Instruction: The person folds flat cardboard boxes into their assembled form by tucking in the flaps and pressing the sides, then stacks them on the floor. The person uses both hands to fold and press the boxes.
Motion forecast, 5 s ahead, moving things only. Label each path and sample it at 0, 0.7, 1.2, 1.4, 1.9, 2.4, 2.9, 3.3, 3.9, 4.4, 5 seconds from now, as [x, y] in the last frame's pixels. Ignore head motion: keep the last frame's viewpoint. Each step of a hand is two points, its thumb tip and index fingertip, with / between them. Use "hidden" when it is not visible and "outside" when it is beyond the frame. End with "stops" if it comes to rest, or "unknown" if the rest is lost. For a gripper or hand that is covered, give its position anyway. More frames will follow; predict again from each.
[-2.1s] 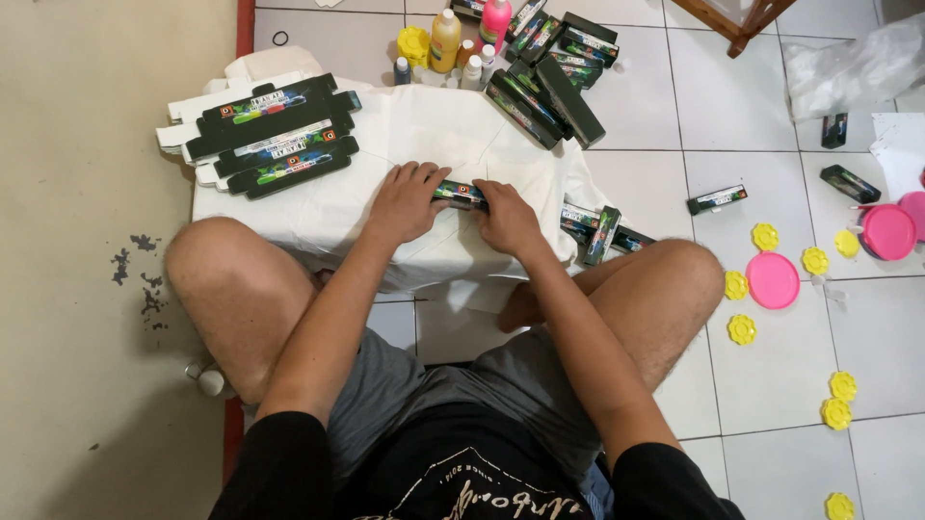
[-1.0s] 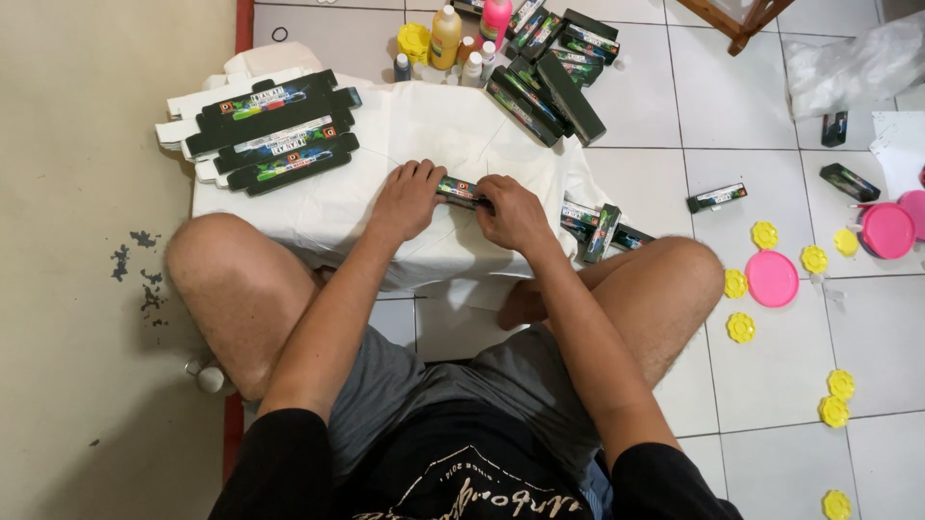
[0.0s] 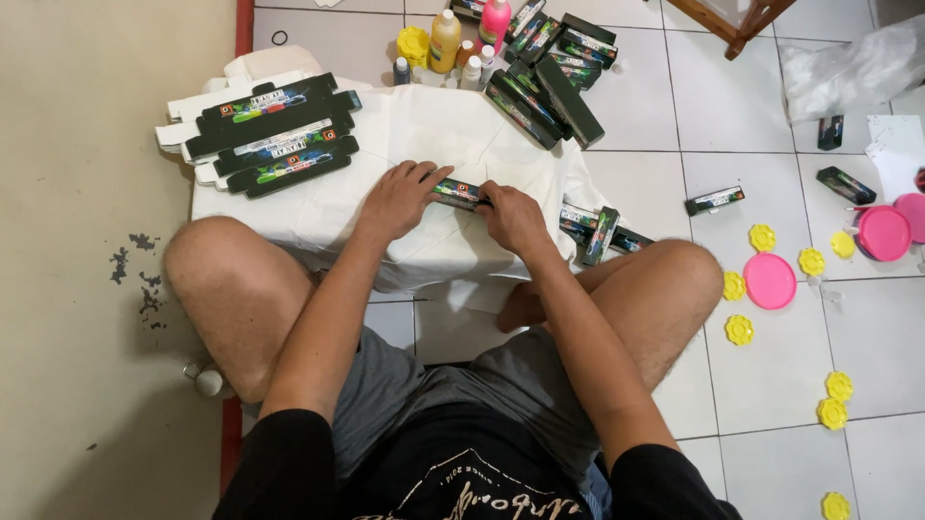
dark green printed cardboard box: [460, 194] [467, 188] [474, 184] [472, 178] [477, 183] [622, 179] stops
left hand: [439, 193]/[448, 169] [438, 191]/[441, 171] [438, 201]/[432, 160] [444, 191]/[432, 156] [439, 187]/[426, 160] [448, 214]/[451, 159] [418, 177]/[387, 115] [428, 172]/[392, 112] [347, 175]/[353, 138] [347, 164]/[344, 145] [345, 161]/[338, 148]
right hand: [481, 210]/[483, 199] [508, 203]/[493, 188] [527, 198]/[514, 184] [521, 200]/[515, 189] [512, 215]/[497, 166] [462, 231]/[449, 187] [428, 225]/[437, 187] [450, 218]/[494, 184] [446, 242]/[436, 218] stops

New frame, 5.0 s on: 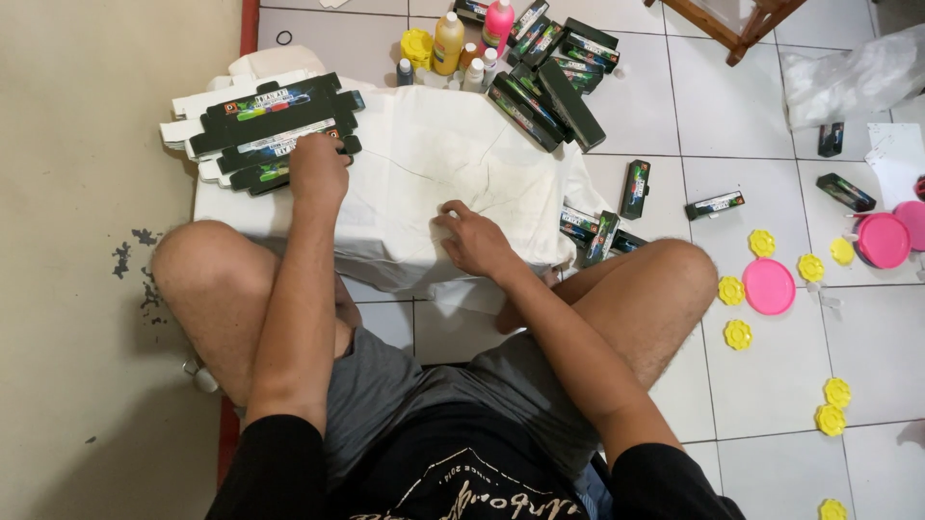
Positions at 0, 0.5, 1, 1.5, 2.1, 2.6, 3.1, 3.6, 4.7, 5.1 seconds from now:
dark green printed cardboard box: [276, 134] [418, 156] [476, 207] [474, 210] [472, 207] [473, 212] [476, 220] [464, 228] [471, 230] [468, 234]
left hand: [346, 163]/[340, 149] [457, 185]/[462, 179] [445, 194]/[443, 181] [449, 212]/[452, 187] [461, 224]/[436, 183] [444, 211]/[433, 169] [441, 217]/[436, 189] [439, 200]/[444, 185] [459, 268]/[463, 213] [458, 249]/[426, 198]
right hand: [449, 244]/[437, 223] [501, 190]/[517, 157] [528, 201]/[538, 170] [492, 215]/[485, 182] [476, 212]/[523, 178] [476, 235]/[487, 186] [480, 228]/[473, 191] [494, 205]/[488, 192] [474, 263]/[468, 211] [478, 244]/[518, 208]

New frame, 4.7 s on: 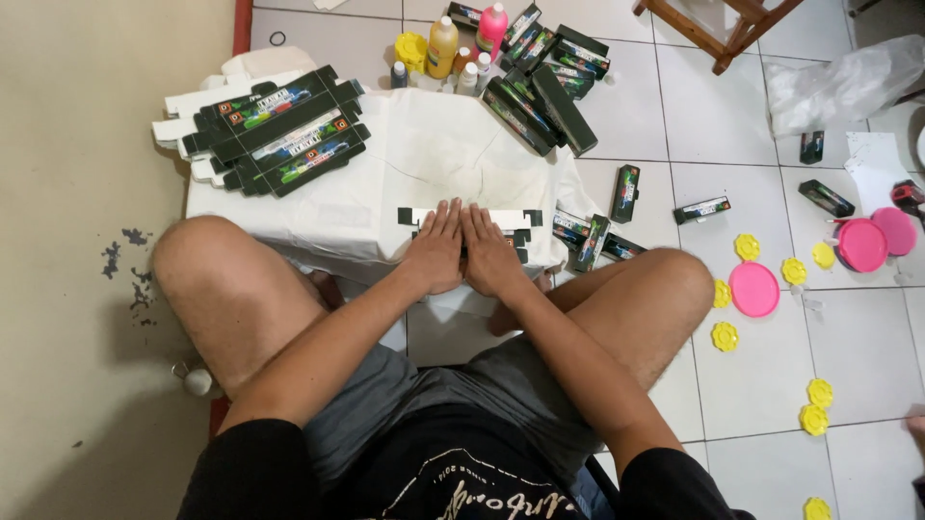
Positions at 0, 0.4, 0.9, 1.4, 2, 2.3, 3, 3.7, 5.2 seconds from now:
dark green printed cardboard box: [470, 231] [467, 235] [458, 232] [467, 200] [467, 201] [457, 194] stops
left hand: [455, 269]/[461, 214] [455, 250]/[424, 199] [425, 193]/[425, 194] [419, 207]/[431, 208] [444, 216]/[449, 209] [447, 233]/[455, 202] [448, 221]/[449, 190] [450, 216]/[450, 186] [457, 231]/[457, 193]
right hand: [471, 265]/[466, 213] [475, 246]/[515, 210] [494, 223]/[494, 209] [512, 224]/[506, 218] [484, 223]/[492, 206] [462, 236]/[462, 208] [454, 267]/[449, 211] [453, 268]/[453, 212] [473, 248]/[463, 229]

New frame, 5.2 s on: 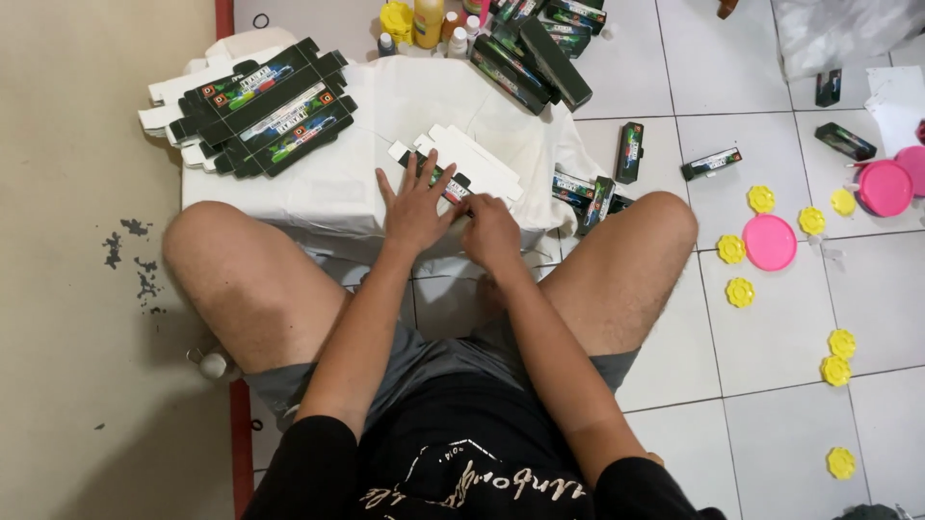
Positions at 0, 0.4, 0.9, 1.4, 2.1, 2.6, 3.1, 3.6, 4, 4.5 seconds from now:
dark green printed cardboard box: [457, 170] [459, 173] [465, 174] [469, 169] [468, 172] [473, 165] [466, 190] [461, 208] stops
left hand: [455, 208]/[452, 168] [455, 197]/[449, 180] [426, 204]/[448, 182] [437, 207]/[448, 187] [450, 199]/[444, 187] [462, 211]/[459, 192] [464, 213]/[460, 213] [455, 216]/[441, 165] [447, 217]/[446, 169] [447, 217]/[445, 184]
right hand: [472, 225]/[461, 206] [467, 210]/[471, 197] [453, 223]/[455, 211] [456, 219]/[461, 202] [461, 216]/[456, 202] [479, 216]/[486, 191] [493, 205]/[492, 187] [472, 208]/[478, 185] [469, 213]/[463, 177] [469, 215]/[463, 188]

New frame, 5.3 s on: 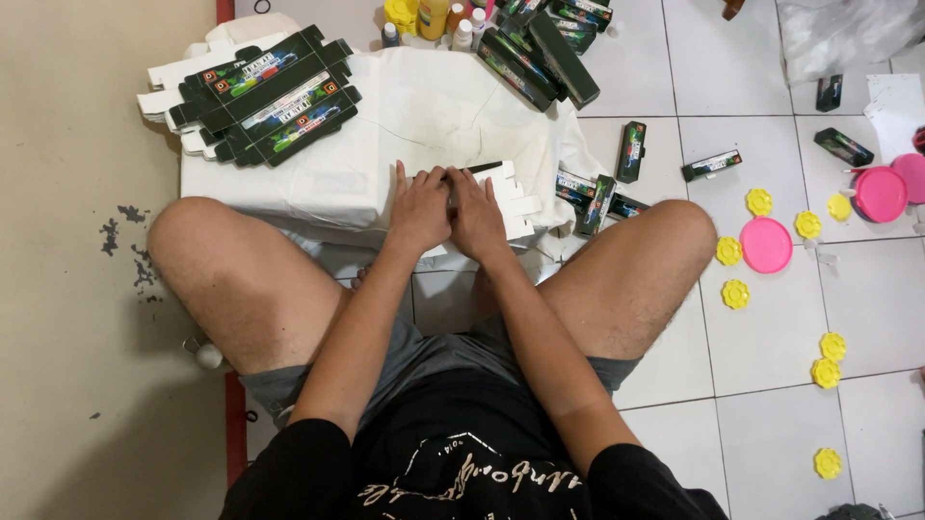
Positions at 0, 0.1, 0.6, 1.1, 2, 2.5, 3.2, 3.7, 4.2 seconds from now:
left hand: [441, 215]/[446, 187] [441, 210]/[448, 183] [442, 197]/[422, 180] [447, 208]/[455, 179] [442, 190]/[433, 177] [449, 202]/[437, 186] [443, 189]/[453, 187] [443, 208]/[449, 166] [446, 212]/[442, 170]
right hand: [457, 216]/[450, 172] [456, 215]/[455, 171] [479, 196]/[505, 162] [477, 209]/[477, 167] [475, 191]/[482, 172] [477, 187]/[478, 182] [480, 190]/[474, 188] [446, 210]/[442, 181] [433, 209]/[451, 176]

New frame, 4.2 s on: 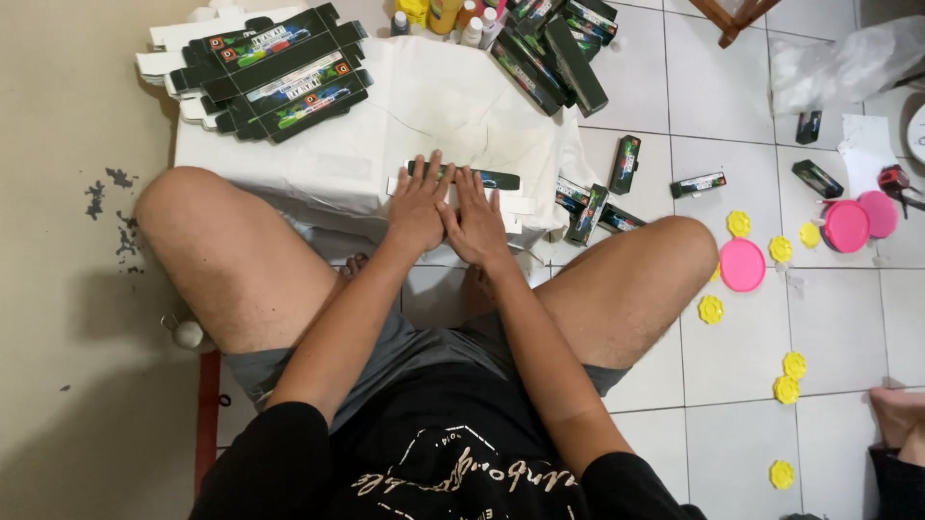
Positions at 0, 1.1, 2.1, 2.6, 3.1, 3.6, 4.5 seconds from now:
dark green printed cardboard box: [458, 201] [457, 202] [465, 172] [469, 153] [465, 163] [437, 164] [440, 172]
left hand: [449, 207]/[449, 165] [447, 213]/[420, 175] [426, 173]/[422, 170] [457, 199]/[437, 141] [463, 195]/[462, 184] [455, 199]/[450, 190] [458, 181]/[444, 147]
right hand: [438, 203]/[458, 172] [464, 202]/[496, 177] [483, 193]/[501, 159] [480, 202]/[506, 161] [495, 202]/[510, 158] [463, 209]/[463, 178] [462, 206]/[474, 188]

